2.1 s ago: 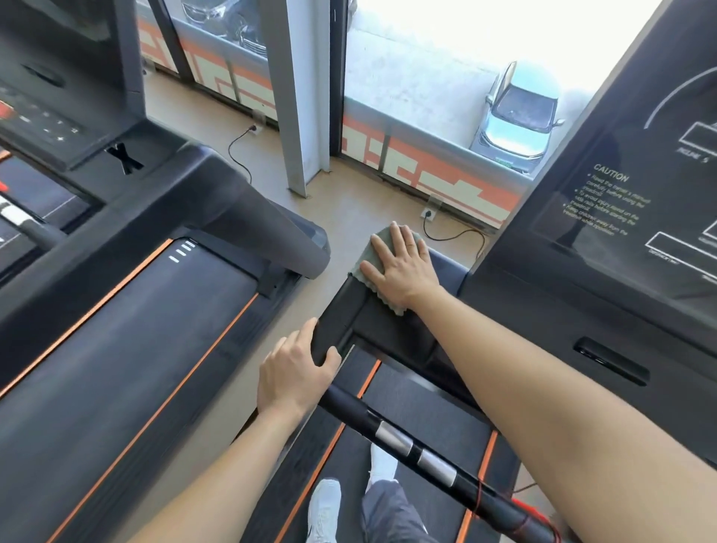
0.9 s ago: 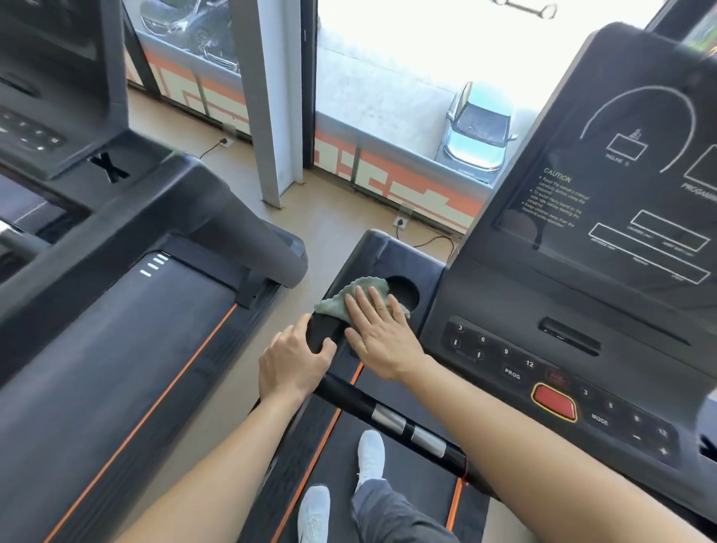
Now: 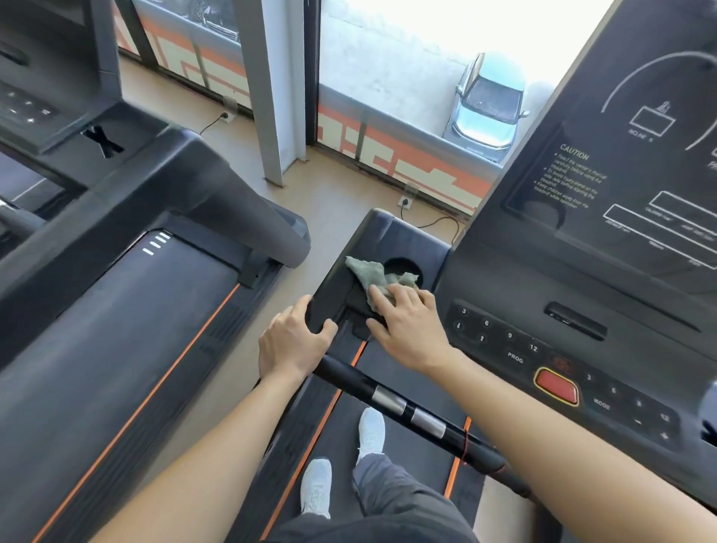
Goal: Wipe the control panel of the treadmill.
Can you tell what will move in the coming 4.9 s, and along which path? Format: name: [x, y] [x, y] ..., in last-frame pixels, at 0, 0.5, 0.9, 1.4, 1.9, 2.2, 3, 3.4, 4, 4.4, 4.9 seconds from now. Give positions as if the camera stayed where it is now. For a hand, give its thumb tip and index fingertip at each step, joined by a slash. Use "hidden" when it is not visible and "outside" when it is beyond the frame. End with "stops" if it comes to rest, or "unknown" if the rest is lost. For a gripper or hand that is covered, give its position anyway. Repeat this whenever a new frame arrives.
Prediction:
small green cleaning cloth: [379, 280] [390, 265] [390, 269] [411, 259] [378, 241] [348, 273] [357, 257] [353, 288] [310, 342] [260, 421] outside
left hand: [327, 317]/[309, 295] [328, 317]/[309, 296] [328, 318]/[309, 296] [326, 317]/[307, 296] [322, 315]/[308, 295] [316, 313]/[309, 299] [307, 316]/[303, 306] [350, 307]/[342, 290] [313, 361]/[294, 337] [269, 451]/[240, 429] outside
right hand: [371, 319]/[376, 291] [354, 296]/[377, 265] [359, 302]/[375, 268] [398, 292]/[400, 264] [363, 266]/[360, 235] [349, 297]/[338, 262] [352, 293]/[337, 266] [369, 288]/[352, 280] [323, 351]/[296, 321] [283, 436]/[249, 400] outside

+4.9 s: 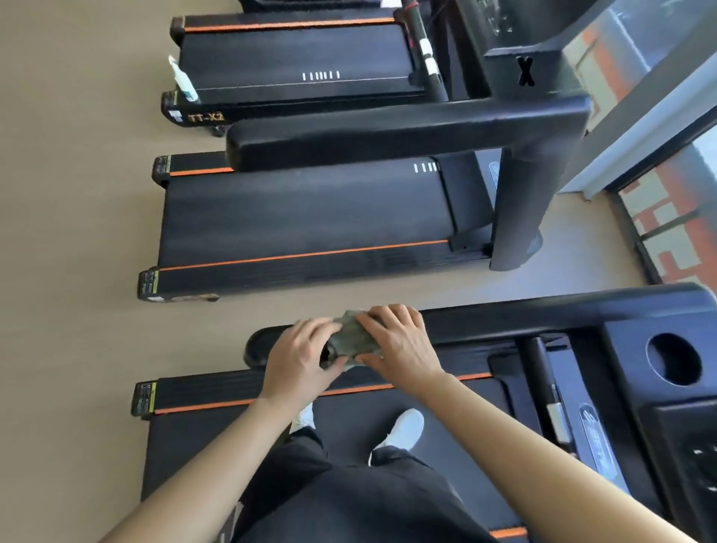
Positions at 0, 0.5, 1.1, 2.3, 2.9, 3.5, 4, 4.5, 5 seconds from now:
small green cleaning cloth: [352, 337] [276, 349] [245, 354] [295, 347] [374, 331] [484, 321] [560, 315] [537, 318] [441, 329]
left hand: [340, 360]/[335, 330] [262, 367]/[254, 335] [229, 367]/[237, 344] [290, 332]/[295, 326] [382, 316]/[382, 318] [495, 307]/[487, 310] [566, 304]/[558, 303] [537, 320]/[533, 305] [441, 338]/[446, 310]
right hand: [359, 362]/[362, 318] [297, 368]/[293, 331] [255, 367]/[247, 337] [301, 328]/[300, 328] [398, 317]/[391, 315] [510, 306]/[506, 305] [590, 300]/[584, 297] [560, 313]/[552, 297] [460, 336]/[460, 310]

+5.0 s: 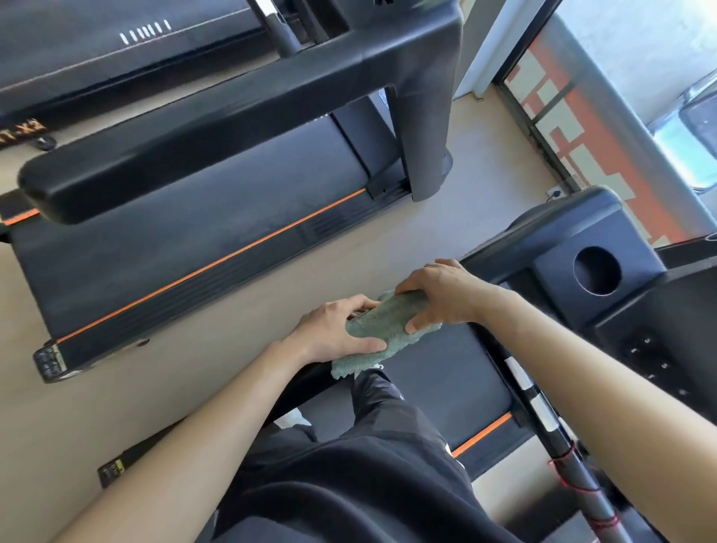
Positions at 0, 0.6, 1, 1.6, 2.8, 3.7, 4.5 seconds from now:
small green cleaning cloth: [383, 329] [280, 388] [211, 429] [206, 437] [379, 351] [443, 306] [422, 319]
left hand: [386, 346]/[382, 306] [269, 421]/[264, 372] [199, 467]/[190, 425] [188, 468]/[180, 464] [337, 366]/[366, 353] [425, 329]/[453, 303] [402, 341]/[427, 315]
right hand: [405, 330]/[397, 297] [301, 406]/[296, 352] [232, 450]/[229, 393] [239, 432]/[221, 424] [374, 390]/[387, 362] [434, 326]/[448, 314] [416, 339]/[432, 322]

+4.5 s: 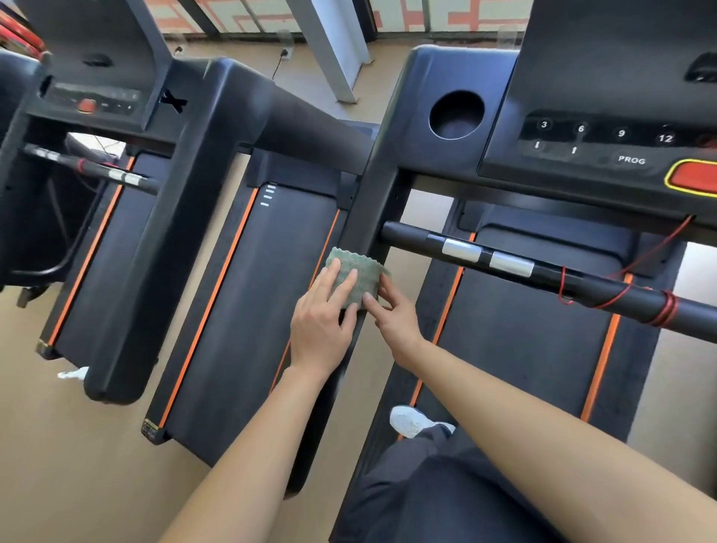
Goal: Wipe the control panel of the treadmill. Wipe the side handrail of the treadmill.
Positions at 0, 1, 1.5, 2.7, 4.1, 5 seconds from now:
small green cleaning cloth: [355, 278] [291, 452] [285, 496] [290, 472] [320, 453] [342, 403]
left hand: [352, 306]/[350, 273] [286, 486]/[283, 468] [271, 522]/[271, 515] [260, 470]/[262, 470] [270, 485]/[265, 463] [284, 464]/[264, 462]
right hand: [363, 296]/[375, 272] [300, 474]/[303, 452] [290, 513]/[290, 496] [309, 461]/[310, 452] [333, 416]/[311, 434] [355, 369]/[335, 390]

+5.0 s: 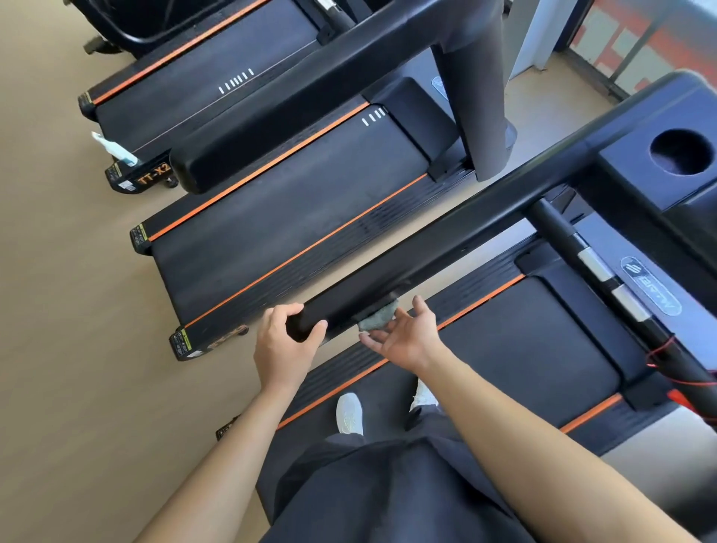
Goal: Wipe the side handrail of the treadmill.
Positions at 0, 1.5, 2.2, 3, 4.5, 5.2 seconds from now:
small green cleaning cloth: [379, 317] [414, 294] [439, 278] [451, 271] [573, 234] [554, 214]
left hand: [320, 325]/[304, 312] [406, 267]/[383, 247] [410, 268]/[396, 238] [409, 270]/[393, 243] [502, 215]/[488, 183] [500, 216]/[487, 183]
right hand: [410, 298]/[378, 303] [442, 281]/[412, 284] [457, 264]/[430, 266] [444, 274]/[447, 263] [575, 268]/[578, 259] [548, 245]/[556, 226]

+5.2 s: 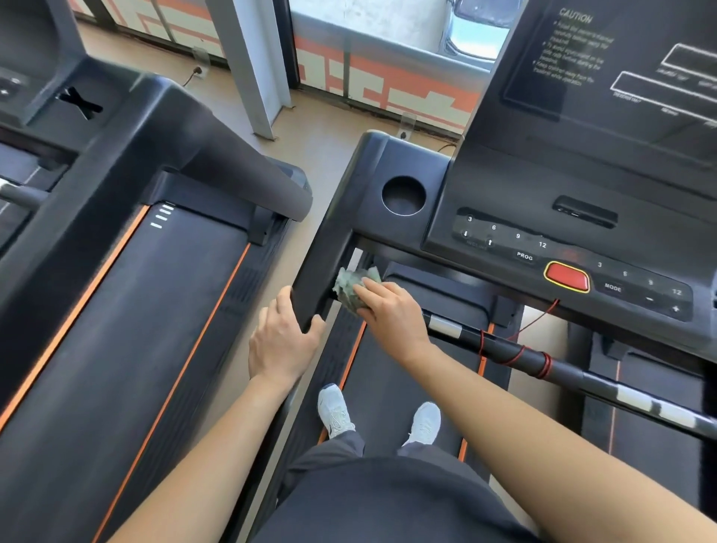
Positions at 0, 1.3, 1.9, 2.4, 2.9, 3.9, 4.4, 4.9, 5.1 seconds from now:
small green cleaning cloth: [354, 287] [479, 333] [363, 293] [401, 308] [383, 305] [384, 321] [365, 312] [367, 312] [411, 330]
left hand: [314, 318]/[286, 292] [318, 311]/[288, 284] [318, 314]/[286, 285] [377, 314]/[384, 291] [380, 307]/[377, 297] [376, 319]/[380, 317] [352, 303]/[355, 304] [368, 312]/[373, 308] [399, 326]/[412, 327]
right hand: [366, 312]/[361, 296] [491, 352]/[493, 333] [382, 317]/[372, 306] [408, 333]/[408, 299] [463, 350]/[467, 325] [466, 351]/[468, 323] [465, 351]/[469, 324] [467, 351]/[468, 325] [482, 360]/[475, 324]

